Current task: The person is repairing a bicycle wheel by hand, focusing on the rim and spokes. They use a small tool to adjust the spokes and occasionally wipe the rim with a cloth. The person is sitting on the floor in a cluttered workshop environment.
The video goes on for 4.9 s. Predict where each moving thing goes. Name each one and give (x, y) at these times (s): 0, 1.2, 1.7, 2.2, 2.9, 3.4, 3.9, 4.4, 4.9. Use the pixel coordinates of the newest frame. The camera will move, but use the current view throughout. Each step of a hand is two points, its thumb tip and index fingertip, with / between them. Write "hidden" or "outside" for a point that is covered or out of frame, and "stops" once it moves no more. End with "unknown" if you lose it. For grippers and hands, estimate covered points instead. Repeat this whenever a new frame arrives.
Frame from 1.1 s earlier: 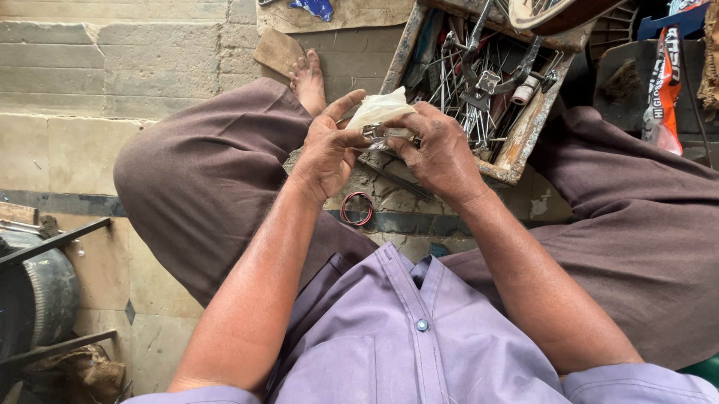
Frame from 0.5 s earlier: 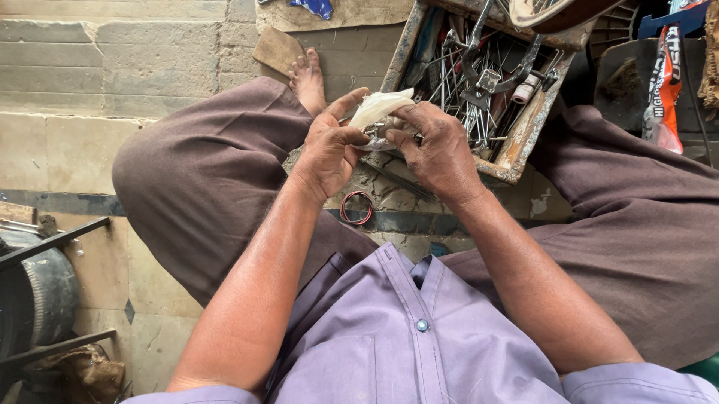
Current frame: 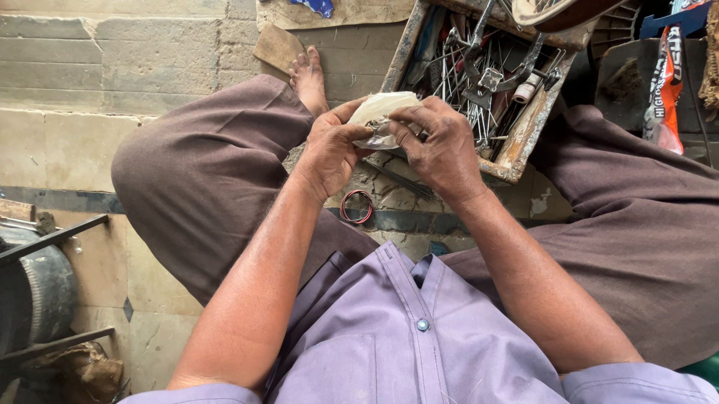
small white plastic bag of spoke nipples: (380, 117) (384, 119) (382, 124) (375, 181) (426, 217) (426, 217) hidden hidden hidden
spoked bicycle wheel with rusty rim: (558, 12) (558, 12) (558, 12) (558, 12) (558, 12) outside hidden hidden hidden
left hand: (372, 127)/(377, 98) (380, 142)/(390, 114) (375, 145)/(384, 116) (353, 184)/(352, 170) (362, 125)/(371, 139) outside unknown
right hand: (392, 126)/(393, 116) (388, 133)/(387, 121) (389, 138)/(389, 127) (390, 191)/(387, 180) (388, 171)/(384, 161) (435, 205)/(428, 194) outside unknown

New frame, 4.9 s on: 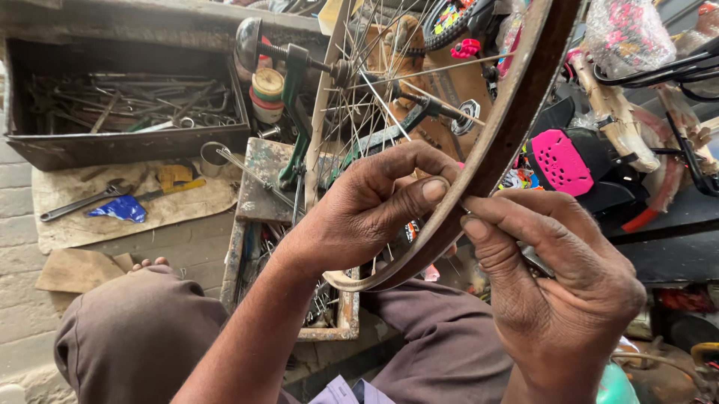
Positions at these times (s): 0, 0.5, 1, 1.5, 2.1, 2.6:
right hand: (470, 218)/(490, 194) (465, 213)/(482, 194) (462, 213)/(482, 199) (464, 218)/(481, 198) (458, 212)/(476, 194) (451, 209)/(480, 200)

